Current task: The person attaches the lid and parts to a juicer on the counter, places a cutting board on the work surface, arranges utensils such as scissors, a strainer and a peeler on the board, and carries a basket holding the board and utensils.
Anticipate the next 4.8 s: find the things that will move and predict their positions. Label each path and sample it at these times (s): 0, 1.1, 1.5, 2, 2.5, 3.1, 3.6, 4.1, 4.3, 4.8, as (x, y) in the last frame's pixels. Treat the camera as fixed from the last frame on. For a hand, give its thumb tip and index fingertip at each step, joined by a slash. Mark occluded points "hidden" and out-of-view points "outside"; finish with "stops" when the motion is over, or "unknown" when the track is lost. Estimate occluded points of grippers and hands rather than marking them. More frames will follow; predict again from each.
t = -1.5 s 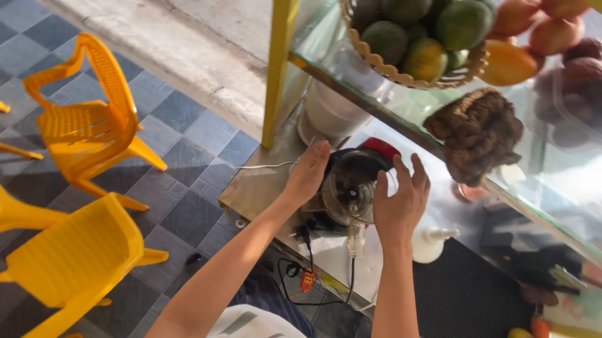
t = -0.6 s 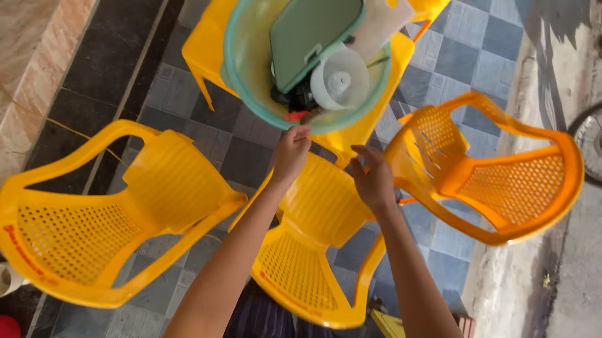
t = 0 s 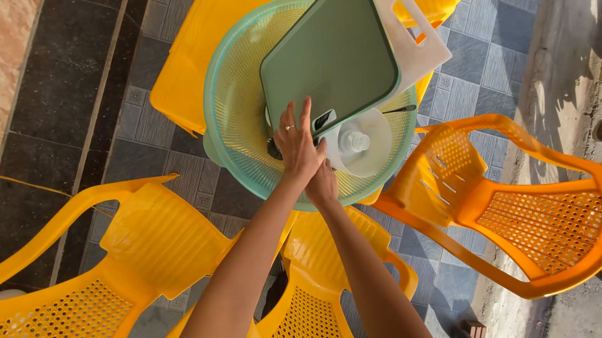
green cutting board: (329, 61) (267, 65) (223, 58) (213, 67) (213, 67) (213, 67) hidden hidden hidden hidden
black juicer strainer with metal mesh: hidden (307, 172) (312, 167) (333, 153) (367, 213) outside outside outside outside outside
black juicer wiper frame: hidden (292, 76) (286, 86) (269, 112) (322, 185) outside outside outside outside hidden
left hand: (324, 141)/(306, 99) (297, 90)/(277, 63) (291, 98)/(277, 82) (249, 96)/(254, 101) (309, 152)/(343, 159) outside outside outside outside outside
right hand: (302, 169)/(310, 152) (329, 183)/(330, 161) (332, 180)/(333, 160) (351, 167)/(356, 147) (390, 217)/(400, 191) outside outside outside outside outside

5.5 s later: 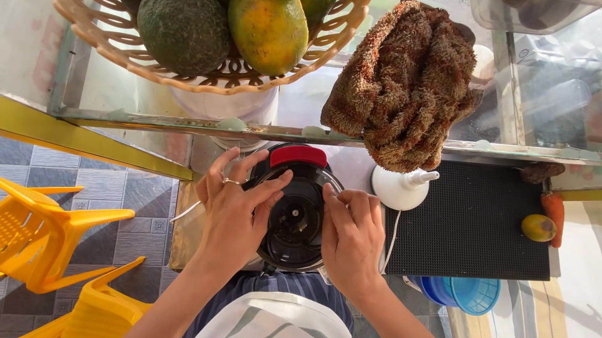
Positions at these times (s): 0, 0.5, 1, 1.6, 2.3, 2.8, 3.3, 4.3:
black juicer strainer with metal mesh: (296, 216) (293, 214) (291, 215) (270, 209) (268, 227) hidden hidden hidden
left hand: (277, 196)/(290, 177) (275, 189)/(289, 176) (275, 190)/(287, 176) (266, 196)/(275, 162) (257, 223)/(258, 186) (62, 336)/(47, 321) outside outside
right hand: (327, 209)/(324, 188) (326, 204)/(322, 185) (327, 199)/(324, 185) (269, 207)/(276, 163) (255, 226)/(268, 176) (22, 317)/(9, 266) outside outside

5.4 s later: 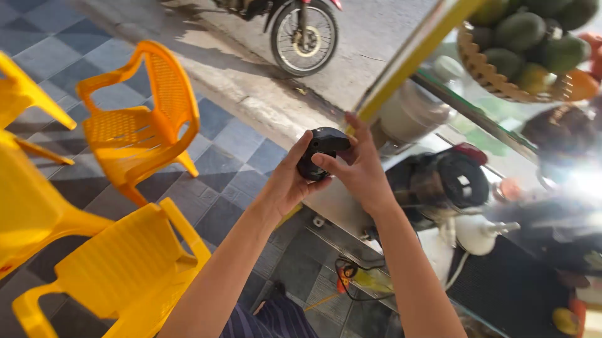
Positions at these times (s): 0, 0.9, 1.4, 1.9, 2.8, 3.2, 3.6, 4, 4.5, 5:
black juicer auger: (324, 153) (522, 155) (511, 153) (520, 154) (509, 154) (486, 157) (491, 162) (497, 166) (504, 176) (502, 183)
left hand: (303, 136)/(324, 140) (472, 204)/(465, 148) (469, 209)/(462, 150) (471, 210)/(466, 151) (475, 209)/(467, 148) (475, 206)/(467, 146) (463, 210)/(465, 151) (473, 214)/(469, 152) (470, 215)/(470, 156) (488, 215)/(478, 160)
right hand: (318, 159)/(342, 118) (473, 183)/(489, 172) (463, 180)/(477, 175) (466, 180)/(484, 180) (468, 183)/(480, 182) (459, 191)/(465, 186) (456, 187)/(467, 182) (455, 189)/(468, 182) (461, 189)/(470, 179) (474, 180)/(479, 178)

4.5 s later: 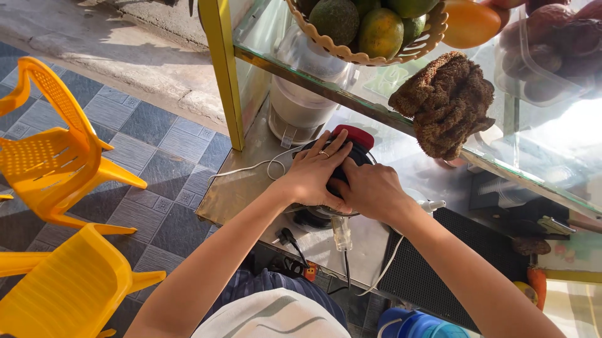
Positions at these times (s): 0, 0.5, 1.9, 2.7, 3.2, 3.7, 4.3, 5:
black juicer lid with funnel hopper: hidden hidden outside outside outside (187, 138) (345, 126) (340, 124)
left hand: (346, 216)/(348, 143) (360, 216)/(345, 151) outside outside outside (78, 146)/(120, 152) (283, 142)/(275, 132) (289, 151)/(262, 135)
right hand: (337, 185)/(352, 171) (344, 175)/(358, 169) outside outside outside (178, 167)/(187, 142) (291, 135)/(311, 122) (285, 136)/(299, 123)

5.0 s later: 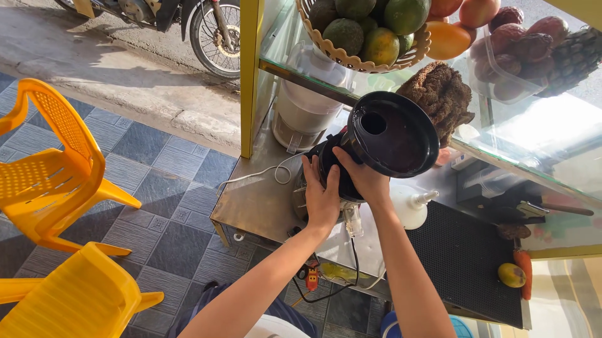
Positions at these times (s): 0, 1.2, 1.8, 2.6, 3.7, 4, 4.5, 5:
black juicer lid with funnel hopper: (386, 141) (379, 142) (376, 144) (380, 144) (381, 145) (379, 146) (366, 176) (366, 176)
left hand: (336, 168)/(303, 155) (365, 215)/(303, 152) (356, 216)/(297, 155) (329, 210)/(313, 167) (316, 198)/(314, 166) (288, 184)/(291, 185) (229, 191)/(236, 192) outside
right hand: (334, 154)/(344, 142) (366, 150)/(372, 135) (358, 147)/(374, 134) (360, 146)/(373, 134) (361, 147)/(376, 135) (362, 149)/(374, 137) (243, 222)/(272, 192) (31, 259)/(28, 231)

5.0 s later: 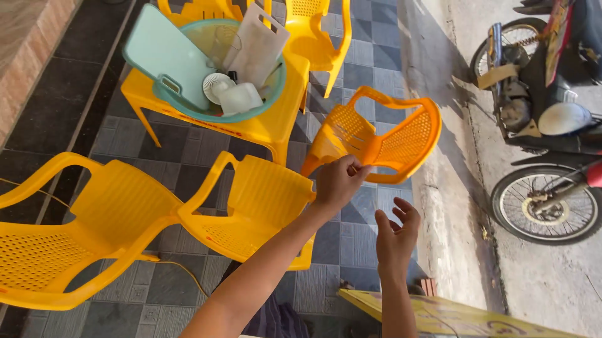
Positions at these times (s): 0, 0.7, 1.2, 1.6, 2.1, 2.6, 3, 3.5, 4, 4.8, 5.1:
black juicer pusher: hidden (251, 104) (251, 104) (248, 125) (243, 94) (325, 85) (544, 294) outside outside stops
small black spout cap: (232, 75) (232, 75) (226, 74) (221, 73) (215, 71) (297, 65) (480, 240) outside outside outside outside
left hand: (373, 169)/(358, 174) (229, 116)/(224, 110) (237, 100)/(238, 94) (241, 95)/(238, 80) (224, 75)/(213, 62) (307, 69)/(306, 56) (483, 255)/(499, 238) outside outside outside outside
right hand: (380, 212)/(397, 201) (261, 137)/(272, 136) (258, 94)/(259, 96) (257, 118)/(256, 113) (253, 91)/(248, 81) (320, 85)/(344, 75) (543, 290)/outside outside outside outside outside

